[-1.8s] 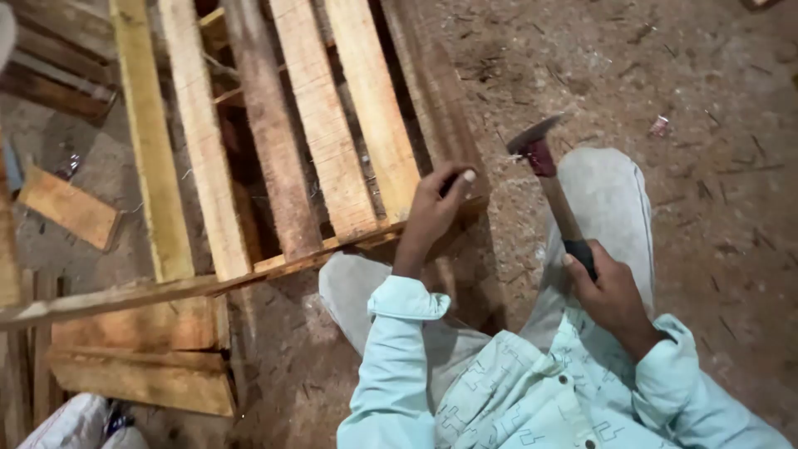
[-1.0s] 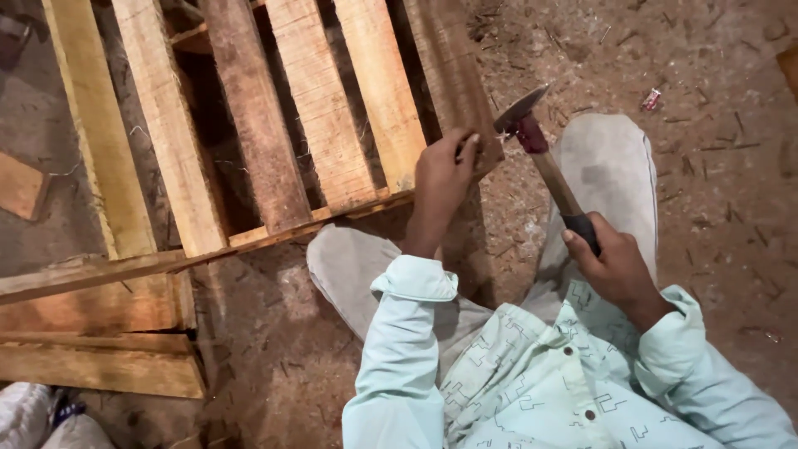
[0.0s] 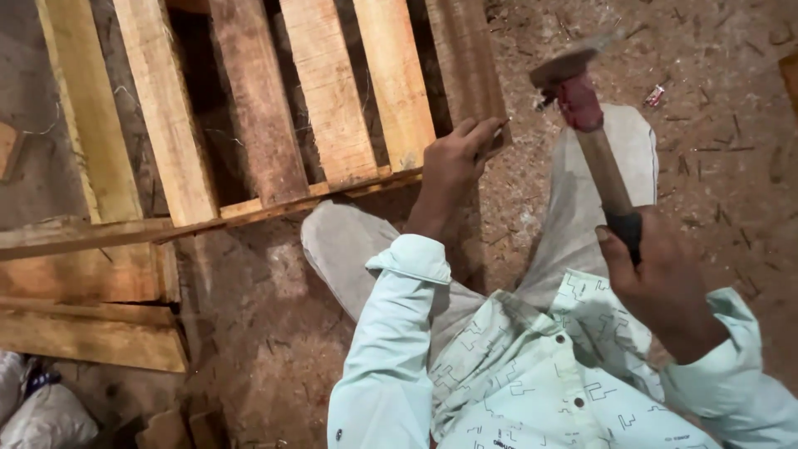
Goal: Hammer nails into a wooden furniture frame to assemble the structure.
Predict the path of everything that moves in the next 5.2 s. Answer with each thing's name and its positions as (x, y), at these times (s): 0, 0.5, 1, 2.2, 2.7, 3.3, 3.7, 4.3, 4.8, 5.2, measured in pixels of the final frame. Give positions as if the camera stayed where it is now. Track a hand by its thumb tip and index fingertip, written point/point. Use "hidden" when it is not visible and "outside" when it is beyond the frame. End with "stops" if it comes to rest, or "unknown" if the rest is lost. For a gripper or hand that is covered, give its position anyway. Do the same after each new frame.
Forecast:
hammer with wooden handle: (596, 150) (555, 162) (586, 145) (608, 140) (567, 167) (678, 113) (671, 156) (555, 165) (624, 136) (774, 142)
handful of nails: hidden hidden (411, 127) hidden (408, 126) (399, 129) (407, 148) (409, 141) (412, 135) (419, 130)
left hand: (489, 143)/(497, 121) (489, 147)/(494, 119) (387, 101)/(409, 113) (501, 129)/(500, 115) (391, 102)/(414, 109) (372, 99)/(402, 117) (385, 110)/(410, 123) (498, 142)/(497, 124) (392, 106)/(414, 118) (400, 99)/(421, 112)
right hand: (597, 236)/(615, 233) (590, 233)/(606, 228) (600, 226)/(618, 223) (608, 236)/(629, 231) (606, 239)/(625, 230) (634, 228)/(654, 224) (616, 250)/(645, 237) (587, 239)/(604, 234) (608, 241)/(626, 242) (632, 246)/(630, 260)

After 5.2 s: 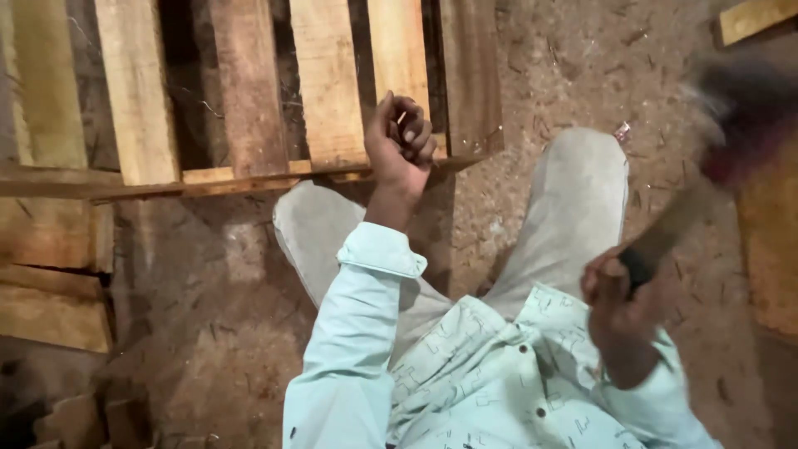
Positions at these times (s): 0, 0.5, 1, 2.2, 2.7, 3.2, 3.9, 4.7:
hammer with wooden handle: (704, 187) (547, 185) (767, 202) (600, 176) (474, 155) (447, 183) (281, 180) (265, 170)
handful of nails: (401, 130) (402, 145) (380, 141) (381, 134) (423, 263) (336, 287) hidden hidden
left hand: (386, 94)/(407, 112) (383, 110)/(400, 121) (360, 114)/(382, 127) (357, 107)/(379, 118) (403, 233)/(414, 254) (313, 271)/(326, 258) (153, 174)/(145, 162) (140, 177)/(157, 183)
right hand: (583, 266)/(578, 279) (569, 256)/(581, 264) (657, 259)/(679, 248) (543, 246)/(551, 247) (493, 220)/(492, 207) (470, 237)/(473, 247) (270, 248)/(273, 259) (249, 230)/(272, 231)

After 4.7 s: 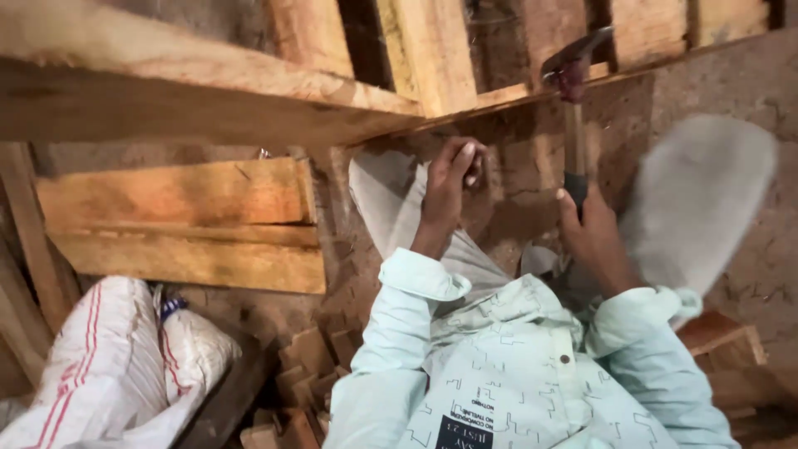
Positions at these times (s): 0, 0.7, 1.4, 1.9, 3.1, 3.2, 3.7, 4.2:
hammer with wooden handle: (574, 127) (606, 116) (563, 127) (580, 87) (614, 120) (608, 127) (593, 131) (579, 134)
left hand: (468, 147)/(479, 151) (479, 102)/(471, 97) (472, 96)/(469, 82) (479, 91)/(475, 75) (479, 152)/(484, 147) (477, 147)/(482, 144) (474, 119)/(459, 112) (469, 104)/(463, 94)
right hand: (562, 194)/(571, 193) (612, 192)/(609, 181) (601, 210)/(611, 196) (607, 186)/(626, 170) (631, 207)/(637, 211) (628, 210)/(632, 212) (620, 215)/(624, 212) (610, 215)/(614, 209)

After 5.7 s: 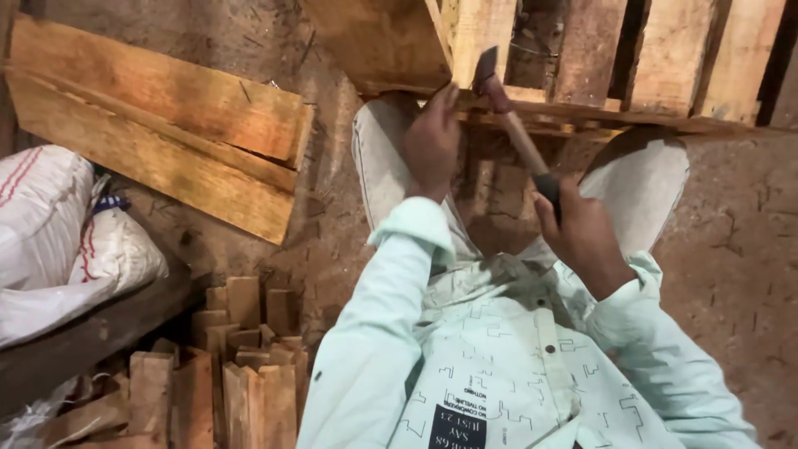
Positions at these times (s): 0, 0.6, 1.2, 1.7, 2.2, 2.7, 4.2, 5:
hammer with wooden handle: (512, 126) (529, 103) (537, 109) (521, 112) (535, 88) (689, 92) (566, 158) (578, 154)
narrow yellow wooden slat: hidden hidden hidden hidden hidden (558, 33) outside outside
left hand: (455, 103)/(452, 89) (472, 128)/(468, 102) (470, 147)/(477, 96) (478, 160)/(474, 139) (475, 155)/(471, 156) (476, 158)/(474, 160) (534, 86)/(511, 55) (541, 94)/(499, 91)
right hand: (538, 200)/(556, 187) (541, 189)/(560, 187) (537, 188)/(554, 184) (534, 190)/(554, 188) (545, 188)/(560, 178) (577, 186)/(582, 180) (561, 227)/(566, 219) (565, 221)/(563, 225)

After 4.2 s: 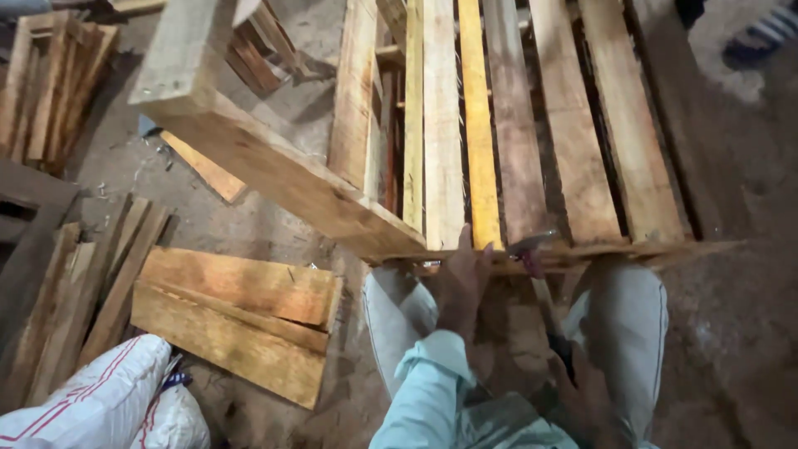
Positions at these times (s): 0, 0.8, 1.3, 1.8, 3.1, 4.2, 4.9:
hammer with wooden handle: (541, 293) (542, 289) (541, 288) (508, 281) (516, 256) (489, 273) (477, 254)
narrow yellow wooden slat: (479, 125) (480, 167) (480, 164) (481, 200) stops
left hand: (489, 244)/(470, 226) (502, 248)/(471, 249) (499, 248)/(468, 241) (482, 324)/(473, 311) (493, 312)/(486, 308) stops
right hand: (554, 356)/(560, 348) (546, 347)/(549, 352) (547, 348)/(552, 351) (528, 341)/(539, 327) (519, 322)/(520, 336) (502, 323)/(505, 345) (512, 316)/(515, 288)

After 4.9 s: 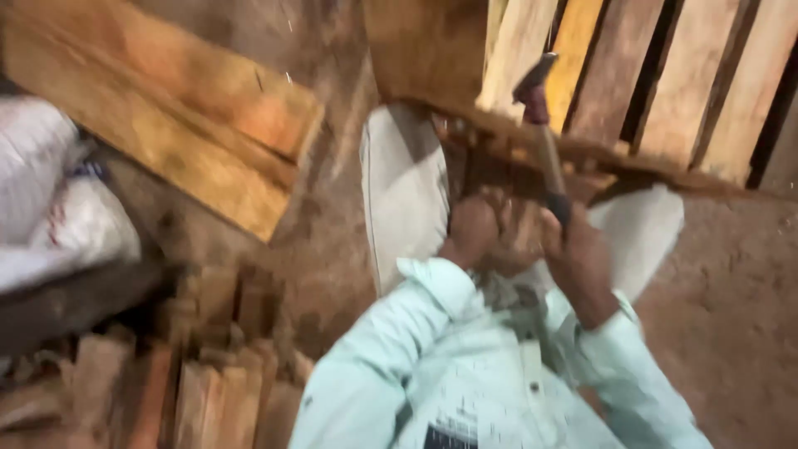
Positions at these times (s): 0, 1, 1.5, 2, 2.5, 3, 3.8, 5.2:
hammer with wooden handle: (545, 140) (573, 145) (591, 178) (600, 173) (602, 168) (594, 145) (581, 144) (577, 150)
left hand: (511, 208)/(503, 203) (488, 210)/(484, 199) (516, 123)/(507, 117) (520, 106)/(518, 94) (530, 107)/(528, 98) stops
right hand: (557, 225)/(576, 194) (564, 220)/(570, 233) (581, 247)/(589, 245) (588, 239)/(589, 245) (586, 239)/(587, 242) (589, 230)/(607, 227) (593, 230)/(606, 226) (571, 230)/(585, 230)

